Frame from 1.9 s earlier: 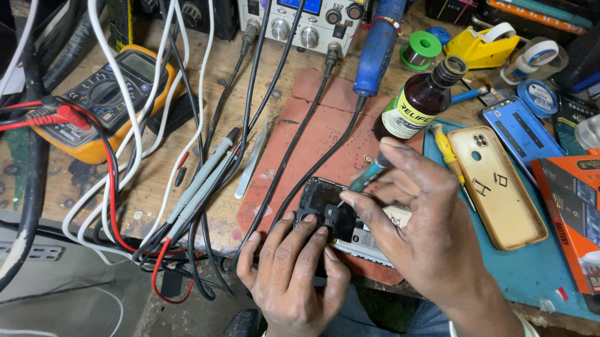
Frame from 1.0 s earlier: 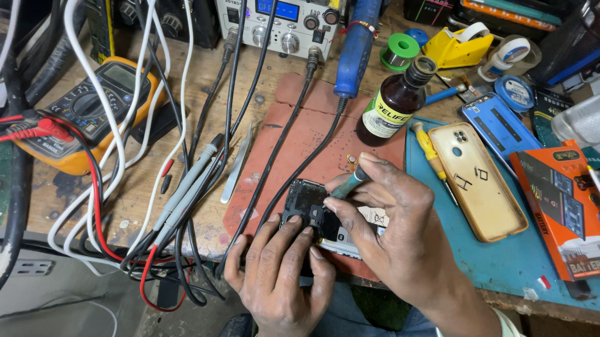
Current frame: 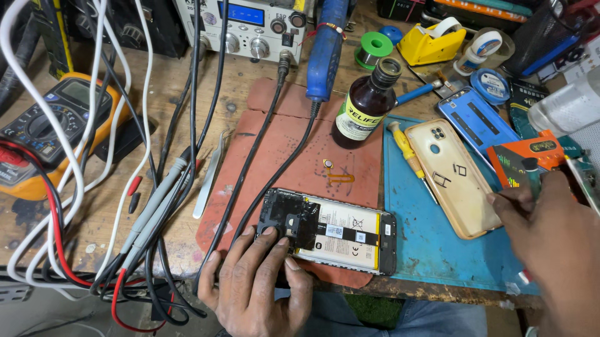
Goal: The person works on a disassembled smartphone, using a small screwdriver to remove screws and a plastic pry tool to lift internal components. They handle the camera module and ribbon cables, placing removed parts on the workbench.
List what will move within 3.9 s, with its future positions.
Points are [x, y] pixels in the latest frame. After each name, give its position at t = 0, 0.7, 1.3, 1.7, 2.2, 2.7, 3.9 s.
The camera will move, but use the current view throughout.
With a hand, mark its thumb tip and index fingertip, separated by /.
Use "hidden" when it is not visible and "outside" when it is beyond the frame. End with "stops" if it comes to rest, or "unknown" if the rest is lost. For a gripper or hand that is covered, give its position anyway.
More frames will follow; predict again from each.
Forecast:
green precision screwdriver: [547, 163] [578, 212] [579, 247] [571, 257] [536, 221] [457, 175] [411, 223]
beige phone case: [454, 178] [466, 177] [475, 204] [475, 205] [461, 209] [457, 208] [457, 208]
right hand: [496, 198]/[530, 196] [508, 201]/[552, 206] [521, 230]/[545, 250] [511, 236]/[552, 250] [484, 212]/[527, 216] [438, 190]/[464, 179] [440, 218]/[437, 204]

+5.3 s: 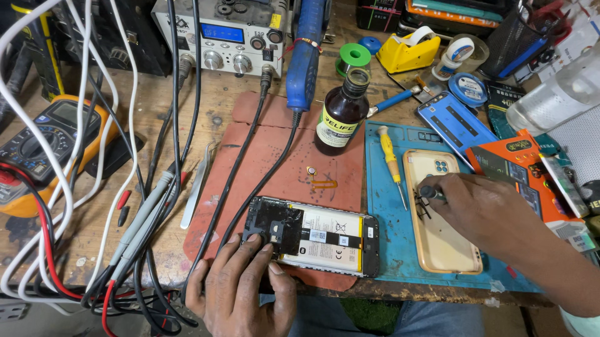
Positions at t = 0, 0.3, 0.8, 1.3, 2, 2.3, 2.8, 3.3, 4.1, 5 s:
green precision screwdriver: [433, 193] [461, 179] [306, 202] [313, 221] [370, 161] [363, 172] [346, 176] [337, 171] [312, 177] [309, 164]
left hand: [270, 266]/[265, 254] [275, 262]/[272, 250] [284, 258]/[281, 248] [292, 259]/[286, 247] [291, 262]/[288, 250] [288, 265]/[283, 248] stops
right hand: [432, 203]/[446, 191] [434, 189]/[447, 179] [311, 210]/[309, 192] [320, 216]/[313, 200] [358, 191]/[437, 111] [346, 197]/[416, 152] [332, 197]/[384, 148] [322, 193]/[372, 141] [311, 206]/[330, 165] [296, 195]/[330, 131]

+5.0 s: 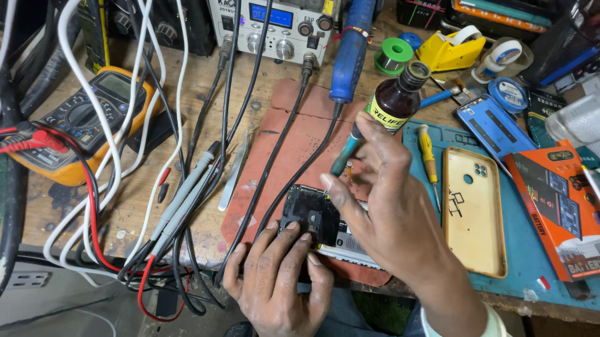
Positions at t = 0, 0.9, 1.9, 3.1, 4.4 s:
green precision screwdriver: [345, 157] [337, 162] [502, 198] [536, 202] [413, 186]
left hand: [310, 253]/[306, 239] [308, 255]/[303, 239] [299, 258]/[296, 243] [286, 256]/[282, 244] [285, 266]/[229, 254]
right hand: [327, 188]/[371, 125] [327, 192]/[355, 129] [495, 217]/[504, 194] [488, 226]/[532, 225] [388, 201]/[418, 197]

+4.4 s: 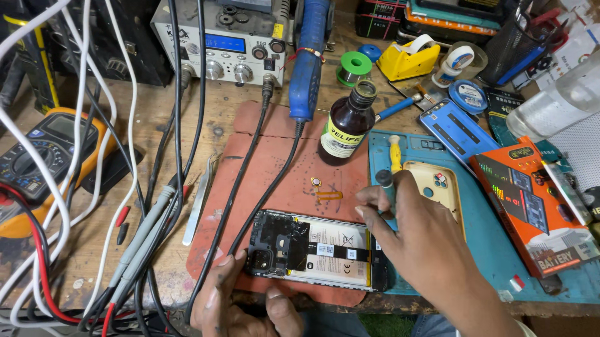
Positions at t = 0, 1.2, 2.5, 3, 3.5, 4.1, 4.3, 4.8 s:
green precision screwdriver: [388, 194] [351, 165] [363, 243] [374, 229] [353, 229] [380, 218] [383, 215] [515, 180]
orange ribbon cable with round sensor: [325, 193] [324, 192] [287, 271] [291, 283] [294, 287] [301, 240] [322, 230] [318, 236]
left hand: [268, 289]/[206, 284] [276, 276]/[240, 264] [291, 268]/[282, 264] [279, 274]/[275, 273] [284, 277]/[277, 276] [285, 286]/[274, 274] [283, 286]/[270, 272] [276, 274]/[264, 265]
right hand: [366, 211]/[394, 204] [329, 197]/[346, 160] [314, 259]/[347, 258] [332, 244]/[361, 240] [317, 252]/[339, 241] [334, 232]/[364, 223] [342, 233]/[366, 223] [492, 179]/[516, 170]

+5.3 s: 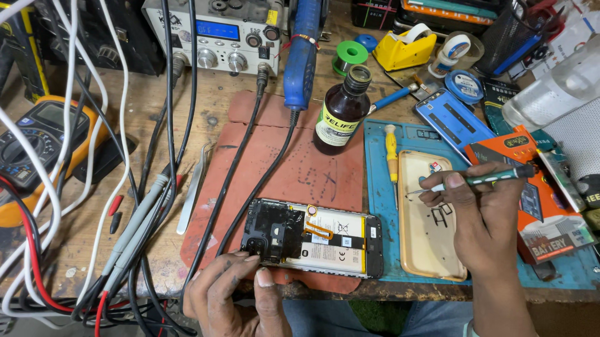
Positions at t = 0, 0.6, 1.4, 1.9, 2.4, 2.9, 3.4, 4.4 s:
green precision screwdriver: [473, 181] [470, 181] [448, 186] [392, 209] [323, 248] [360, 225] [351, 206] [316, 214]
left hand: [264, 268]/[251, 261] [265, 270]/[255, 261] [268, 271]/[258, 264] [277, 267]/[266, 257] [286, 264]/[274, 256] [282, 264]/[271, 254] [285, 266]/[273, 257] [281, 264]/[270, 253]
right hand: [455, 178]/[475, 170] [454, 176]/[471, 169] [423, 200]/[450, 195] [348, 220]/[381, 214] [319, 245]/[313, 232] [343, 239]/[351, 229] [338, 225]/[389, 168] [306, 237]/[328, 182]

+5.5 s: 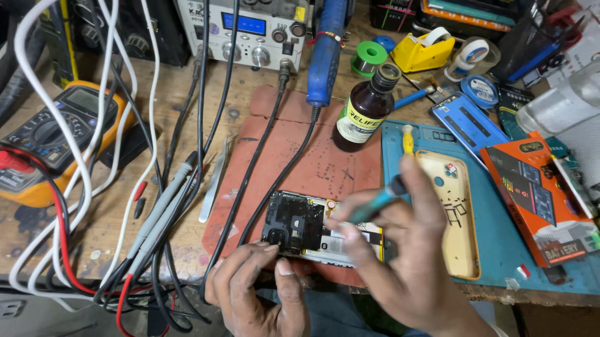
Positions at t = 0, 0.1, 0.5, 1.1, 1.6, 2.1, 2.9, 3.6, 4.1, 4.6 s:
green precision screwdriver: [371, 207] [457, 198] [469, 185] [351, 230] [306, 243] [352, 228] [341, 233] [331, 234] [322, 247] [317, 251]
left hand: [283, 259]/[271, 249] [280, 261]/[268, 250] [278, 260]/[267, 252] [286, 258]/[270, 250] [294, 260]/[280, 250] [293, 259]/[279, 249] [296, 259]/[285, 249] stops
right hand: [356, 241]/[409, 177] [453, 218]/[463, 180] [437, 200]/[467, 199] [326, 235]/[346, 230] [318, 239]/[310, 221] [327, 240]/[344, 233] [320, 243]/[329, 226] [322, 249]/[328, 224] [326, 258]/[318, 226] [326, 261]/[314, 228]

